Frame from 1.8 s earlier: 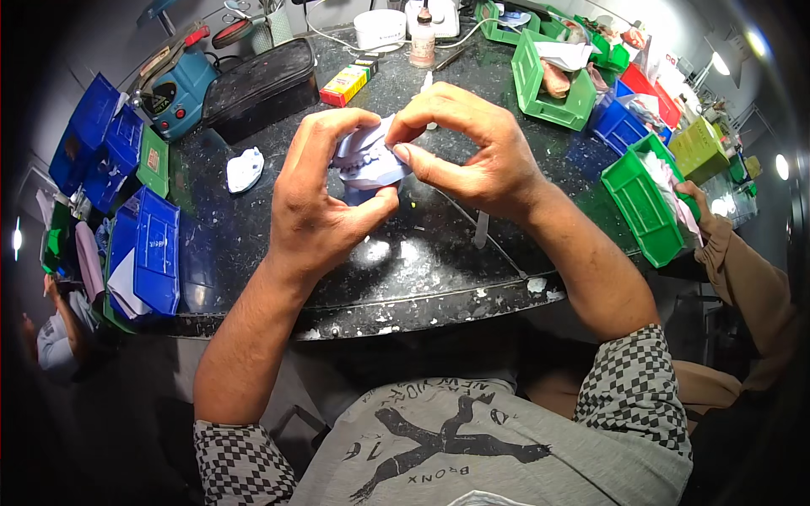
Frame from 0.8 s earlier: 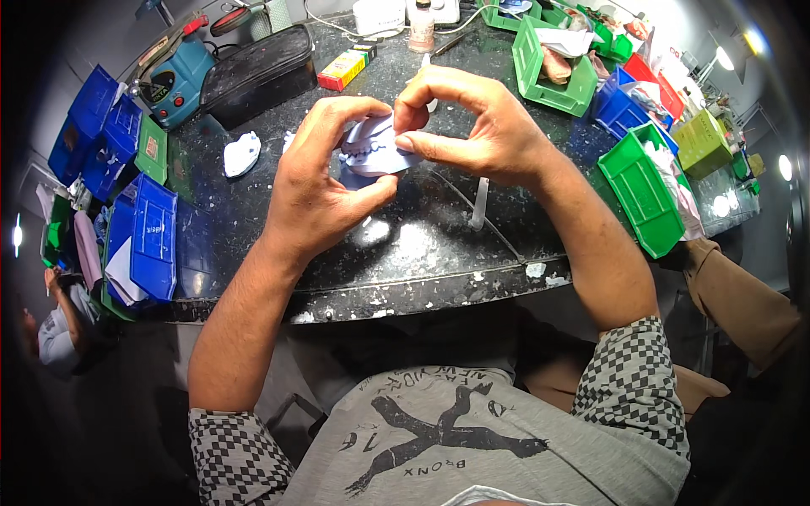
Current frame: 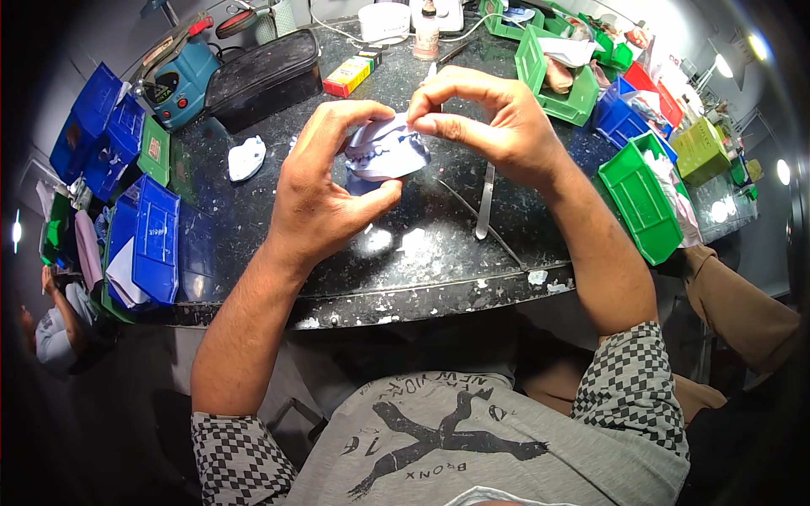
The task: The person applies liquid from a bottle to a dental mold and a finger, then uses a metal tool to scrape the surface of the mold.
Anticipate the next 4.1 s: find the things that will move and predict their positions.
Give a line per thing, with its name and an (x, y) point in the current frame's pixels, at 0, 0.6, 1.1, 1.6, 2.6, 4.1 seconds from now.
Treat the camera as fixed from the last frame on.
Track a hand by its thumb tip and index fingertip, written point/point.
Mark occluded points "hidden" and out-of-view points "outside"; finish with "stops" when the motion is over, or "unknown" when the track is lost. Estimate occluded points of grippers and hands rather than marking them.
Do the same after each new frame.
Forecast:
pale blue upper and lower dental mold set: (386, 148) (385, 147) (377, 142) stops
small white artificial tooth: hidden hidden hidden hidden (417, 98) (396, 124)
left hand: (389, 179)/(383, 116) (388, 176)/(380, 113) (376, 172)/(372, 111) (369, 169)/(365, 107) (382, 178)/(406, 108) (381, 171)/(373, 95)
right hand: (422, 137)/(414, 123) (411, 133)/(405, 118) (427, 99)/(413, 93) (423, 121)/(404, 127) (433, 88)/(411, 88) (409, 138)/(406, 121)

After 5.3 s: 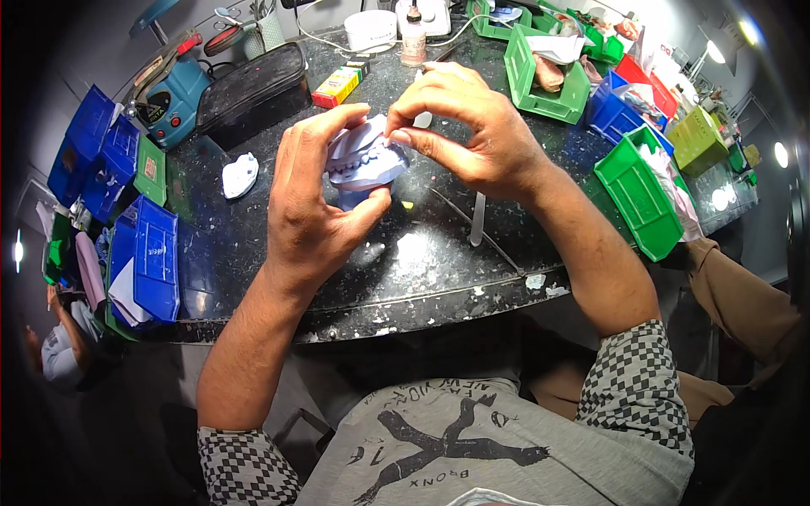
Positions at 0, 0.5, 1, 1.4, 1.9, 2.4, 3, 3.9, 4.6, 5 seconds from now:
pale blue upper and lower dental mold set: (364, 156) (364, 156) (364, 156) (362, 155) (364, 156) (356, 152) (352, 153) (346, 151) (357, 151) (308, 141)
small white artificial tooth: (386, 135) (385, 135) (384, 135) (383, 134) (385, 130) (374, 131) (374, 131) (373, 136) (386, 118) (399, 101)
left hand: (374, 186)/(362, 112) (373, 186)/(361, 113) (373, 186)/(361, 115) (370, 181)/(358, 115) (369, 181)/(373, 126) (366, 178)/(348, 130) (357, 176)/(337, 126) (360, 173)/(341, 125) (367, 174)/(355, 112) (315, 157)/(303, 108)
right hand: (401, 145)/(397, 127) (402, 145)/(395, 130) (401, 146)/(393, 126) (399, 141)/(397, 124) (396, 139)/(401, 118) (386, 139)/(383, 127) (387, 143)/(385, 126) (383, 151)/(381, 132) (398, 117)/(389, 108) (416, 98)/(396, 95)

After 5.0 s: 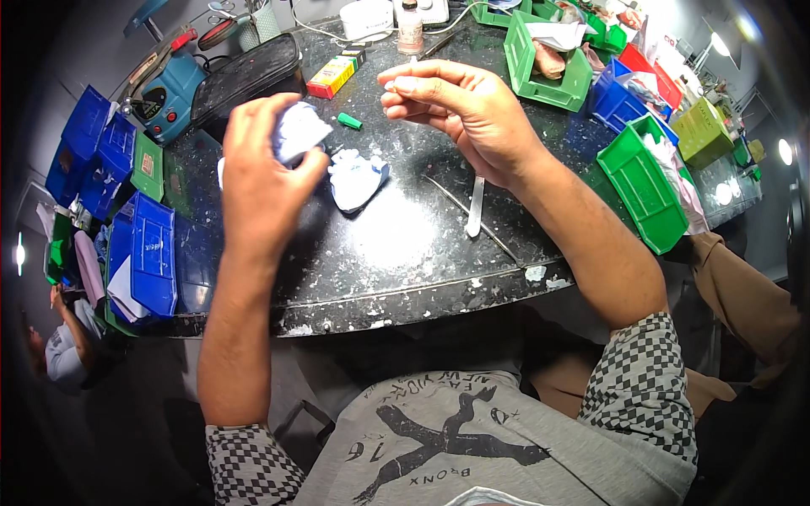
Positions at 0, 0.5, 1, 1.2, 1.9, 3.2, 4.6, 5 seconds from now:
pale blue upper and lower dental mold set: (299, 132) (262, 191) (276, 212) (245, 219) (245, 219) (245, 219) (283, 190) (284, 181)
small white artificial tooth: (390, 87) (382, 88) (377, 96) (377, 95) (380, 98) hidden (419, 76) (413, 85)
left hand: (306, 148)/(292, 98) (261, 217)/(251, 170) (303, 243)/(278, 201) (331, 167)/(310, 131) (381, 114)/(375, 95) (340, 124)/(346, 121) (284, 218)/(279, 167) (286, 211)/(275, 152)
right hand: (407, 83)/(387, 81) (393, 87)/(380, 77) (394, 91)/(384, 69) (395, 93)/(389, 72) (392, 110)/(401, 86) (397, 104)/(396, 96) (423, 81)/(422, 74) (415, 91)/(408, 78)

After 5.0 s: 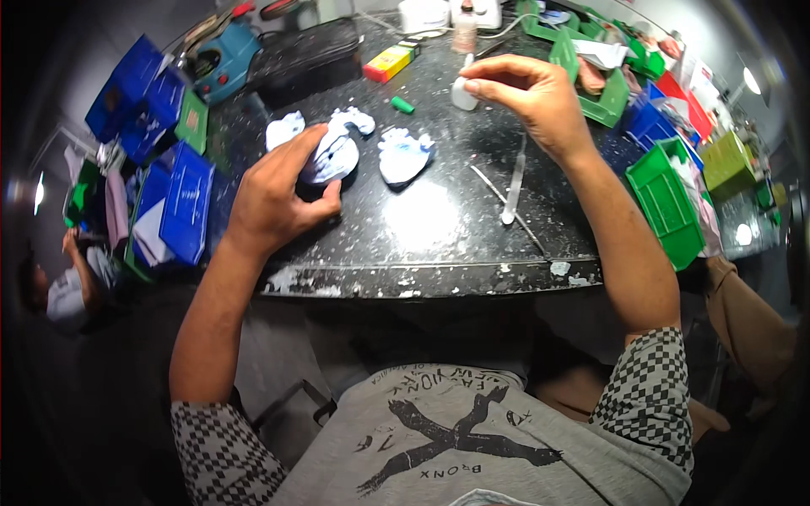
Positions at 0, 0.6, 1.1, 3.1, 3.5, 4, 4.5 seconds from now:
pale blue upper and lower dental mold set: (329, 154) (359, 100) (426, 120) stops
small white artificial tooth: (462, 82) (467, 70) (448, 105) stops
left hand: (326, 185)/(324, 126) (363, 138)/(358, 64) (430, 152)/(421, 90) (429, 147)/(413, 80) (422, 144)/(412, 76) (425, 147)/(417, 78) (426, 147)/(420, 79)
right hand: (464, 88)/(458, 75) (478, 72)/(467, 62) (462, 109)/(451, 98) (451, 107)/(449, 92) (453, 113)/(450, 96) (452, 110)/(456, 94) (460, 108)/(454, 90)

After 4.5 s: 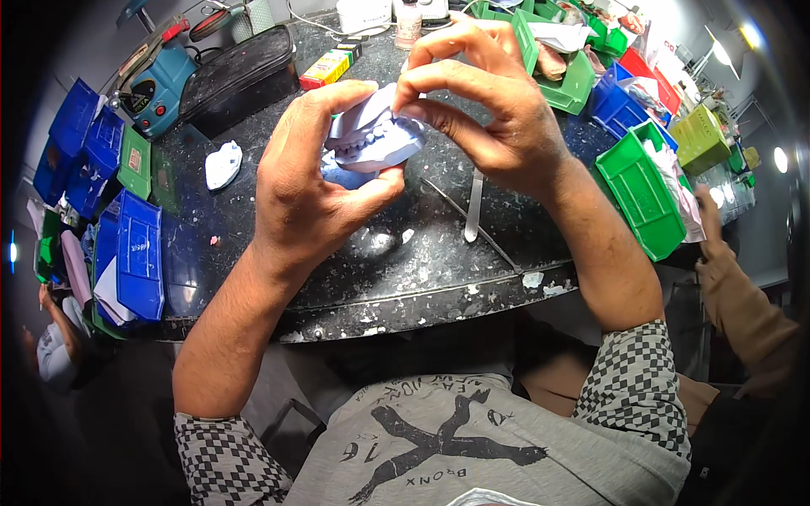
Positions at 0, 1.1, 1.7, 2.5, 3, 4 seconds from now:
pale blue upper and lower dental mold set: (376, 130) (379, 135) (382, 136) (377, 132) (378, 132) (357, 121)
left hand: (378, 162)/(364, 89) (391, 170)/(371, 98) (387, 168)/(374, 96) (381, 166)/(369, 88) (379, 165)/(369, 89) (370, 151)/(347, 78)

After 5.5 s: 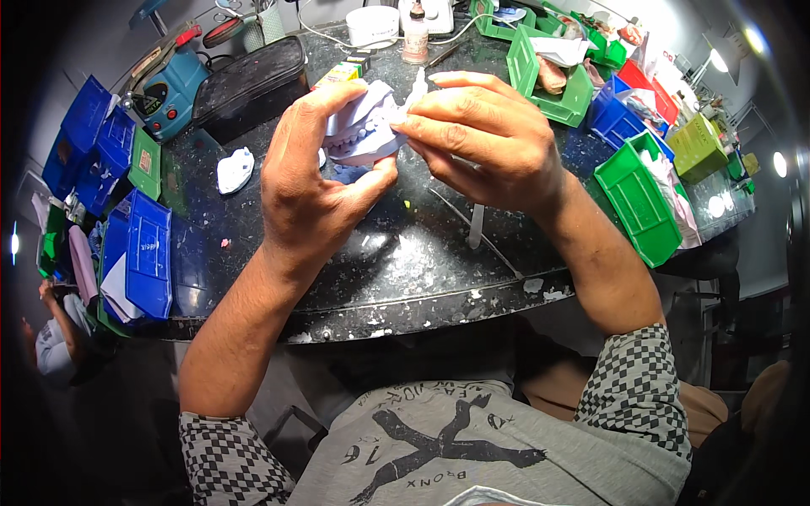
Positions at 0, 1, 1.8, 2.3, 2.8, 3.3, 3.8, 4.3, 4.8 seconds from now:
pale blue upper and lower dental mold set: (364, 125) (372, 124) (374, 124) (381, 124) (363, 125) (367, 122) (361, 125) (382, 126) (383, 126)
left hand: (376, 155)/(359, 87) (377, 162)/(363, 87) (378, 161)/(364, 82) (387, 153)/(378, 91) (383, 153)/(362, 86) (388, 152)/(364, 85) (383, 157)/(364, 93) (387, 160)/(389, 107) (389, 161)/(389, 107)
right hand: (417, 149)/(405, 126) (416, 151)/(403, 127) (428, 145)/(407, 122) (431, 137)/(411, 113) (429, 147)/(406, 123) (423, 137)/(402, 110) (428, 140)/(406, 112) (428, 135)/(410, 110) (432, 133)/(414, 110)

